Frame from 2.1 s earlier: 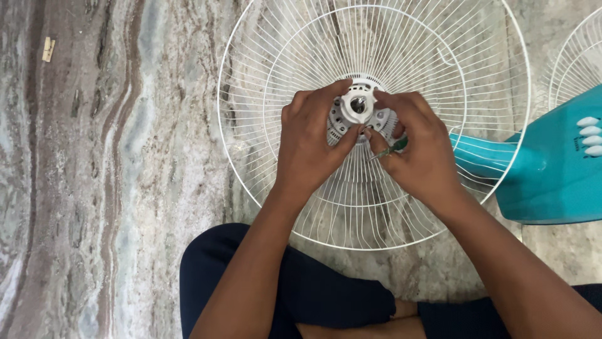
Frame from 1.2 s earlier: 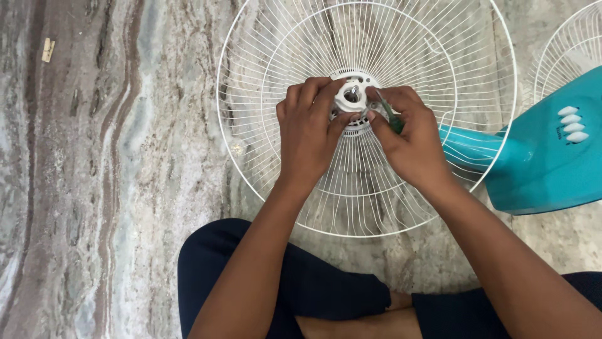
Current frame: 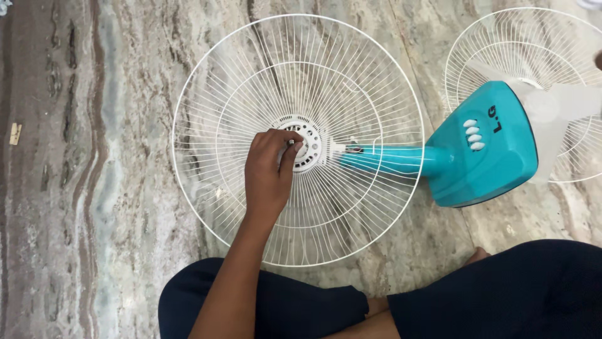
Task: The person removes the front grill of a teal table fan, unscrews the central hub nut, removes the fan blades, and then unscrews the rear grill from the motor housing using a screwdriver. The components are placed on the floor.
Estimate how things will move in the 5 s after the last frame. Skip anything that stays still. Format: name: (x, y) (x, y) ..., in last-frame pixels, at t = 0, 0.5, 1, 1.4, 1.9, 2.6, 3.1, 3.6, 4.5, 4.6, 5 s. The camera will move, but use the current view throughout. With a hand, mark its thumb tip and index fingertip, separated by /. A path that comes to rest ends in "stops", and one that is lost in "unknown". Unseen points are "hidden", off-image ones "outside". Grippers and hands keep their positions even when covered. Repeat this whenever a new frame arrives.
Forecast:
teal table fan body with white motor: (400, 160) (408, 156) (401, 158) (401, 158) (401, 158) (401, 158) (412, 158) (398, 144) (556, 168) stops
white wire rear grill with ring hub: (297, 141) (301, 137) (298, 137) (298, 137) (295, 138) (333, 52) outside outside outside outside outside
green screwdriver: hidden hidden hidden (490, 97) (422, 113) (537, 44) (587, 66) outside outside outside (460, 152)
white wire front grill: (531, 94) (531, 94) (531, 94) (531, 94) (531, 94) (531, 94) (531, 94) (531, 94) (531, 94) (531, 94) outside
left hand: (299, 145)/(297, 140) (298, 145)/(297, 128) (283, 149)/(271, 120) (196, 141)/(163, 125) (174, 141)/(196, 137) (231, 138)/(237, 109) (301, 141)/(299, 130) (264, 118)/(260, 112) (511, 61)/(482, 43) (508, 45)/(476, 29) (497, 44)/(453, 36)
right hand: (560, 46)/(561, 39) (499, 105)/(509, 98) (495, 92)/(502, 92) (466, 93)/(469, 93) (410, 120)/(411, 110) (497, 58)/(487, 50) (592, 88)/(591, 85) (593, 87)/(601, 91) outside (563, 150)/(565, 134) (479, 154)/(475, 152)

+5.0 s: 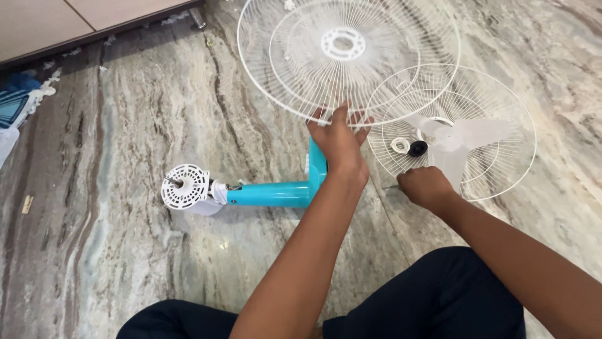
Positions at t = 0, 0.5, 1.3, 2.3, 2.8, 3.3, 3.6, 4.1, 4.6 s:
teal table fan body with white motor: (273, 194) (273, 194) (273, 194) (253, 197) (241, 188) (237, 193) (235, 197) stops
white wire rear grill with ring hub: (344, 45) (336, 65) (426, 129) (395, 148) stops
white plastic ring nut: (401, 145) (496, 99) (395, 133) (335, 165) stops
green screwdriver: (395, 186) (496, 139) (405, 189) (268, 165) (264, 156) (247, 170) (244, 172) stops
white wire front grill: (451, 133) (549, 92) (438, 128) (394, 156) stops
translucent three-blade fan propeller: (451, 138) (564, 102) (440, 126) (383, 161) stops
black blade cap nut: (418, 149) (519, 105) (412, 143) (370, 173) stops
left hand: (344, 107)/(324, 102) (351, 123)/(326, 115) (407, 181)/(401, 173) (223, 196)/(163, 157) (234, 204)/(191, 154) (246, 213)/(219, 165) stops
right hand: (410, 187)/(409, 185) (508, 145)/(513, 139) (420, 188)/(412, 178) (274, 168)/(281, 162) (260, 157)/(260, 155) (246, 175)/(249, 152) (246, 178)/(248, 156) (247, 173)/(250, 161) (245, 170)/(247, 160)

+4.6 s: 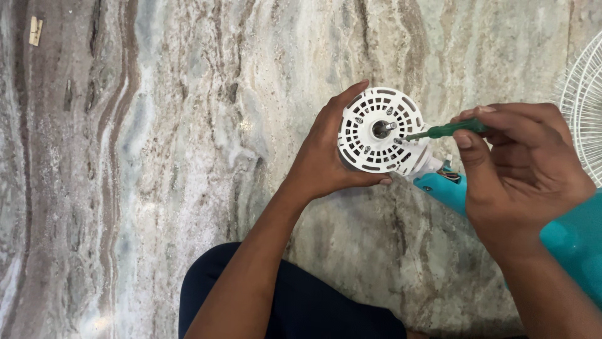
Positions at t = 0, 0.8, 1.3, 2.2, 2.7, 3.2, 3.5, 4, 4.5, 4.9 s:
teal table fan body with white motor: (451, 193) (408, 170) (366, 145) (398, 144) (403, 149) (401, 145) (388, 142) (383, 130) stops
green screwdriver: (447, 130) (551, 138) (599, 176) outside outside outside (550, 304) (597, 241) (600, 201) outside
left hand: (390, 185)/(367, 84) (376, 149)/(378, 52) (422, 134)/(504, 80) (502, 10)/outside outside outside outside outside outside outside
right hand: (463, 128)/(481, 111) (586, 138)/outside outside outside outside (601, 298)/outside (533, 298)/(547, 271) (572, 239)/(584, 206) (584, 196)/(598, 168) (600, 203)/(601, 170)

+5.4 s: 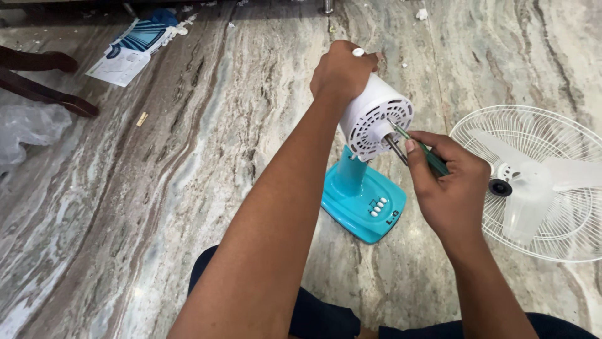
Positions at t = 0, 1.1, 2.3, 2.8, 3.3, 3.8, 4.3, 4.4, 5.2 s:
green screwdriver: (420, 150) (415, 153) (409, 147) (409, 147) (405, 143) (393, 128) (394, 129) (397, 133) (402, 132)
left hand: (379, 59)/(358, 56) (376, 61)/(356, 56) (411, 65)/(395, 69) (401, 62)/(385, 69) (405, 61)/(384, 71) (413, 64)/(386, 69) (412, 63)/(385, 70) (412, 64)/(386, 70) (420, 65)/(391, 71)
right hand: (409, 144)/(410, 134) (403, 148)/(409, 133) (403, 145)/(402, 131) (404, 144)/(402, 131) (402, 147)/(398, 130) (409, 147)/(399, 128) (417, 150)/(400, 127) (406, 147)/(402, 128) (406, 145)/(410, 135)

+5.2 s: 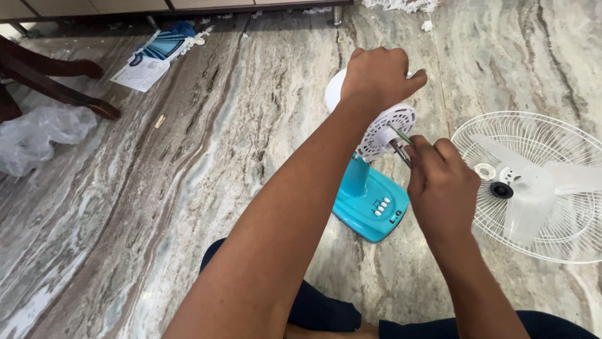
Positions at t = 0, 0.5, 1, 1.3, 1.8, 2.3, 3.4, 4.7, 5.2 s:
green screwdriver: (404, 137) (427, 156) (439, 163) (442, 151) (431, 153) (420, 148) (417, 144) stops
left hand: (423, 75)/(396, 80) (425, 77)/(396, 81) (430, 77)/(402, 85) (426, 70)/(401, 79) (398, 59)/(387, 65) (395, 60)/(383, 61) (388, 67)/(373, 67) (386, 65)/(370, 65) (386, 64)/(369, 63)
right hand: (408, 150)/(413, 141) (414, 156)/(410, 144) (431, 164)/(427, 149) (432, 160)/(431, 162) (426, 152)/(421, 158) (423, 148)/(414, 162) (425, 158)/(425, 143) (418, 150)/(421, 147) (418, 157)/(419, 143)

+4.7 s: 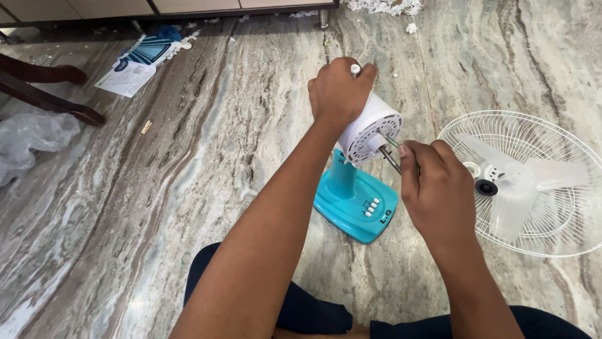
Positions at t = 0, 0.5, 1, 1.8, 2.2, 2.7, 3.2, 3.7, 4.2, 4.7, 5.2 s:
green screwdriver: (395, 144) (397, 146) (397, 147) (396, 147) (399, 154) (394, 148) (394, 147) (402, 154) (394, 148) stops
right hand: (402, 151)/(405, 148) (402, 158)/(403, 145) (400, 153)/(403, 151) (398, 155)/(402, 150) stops

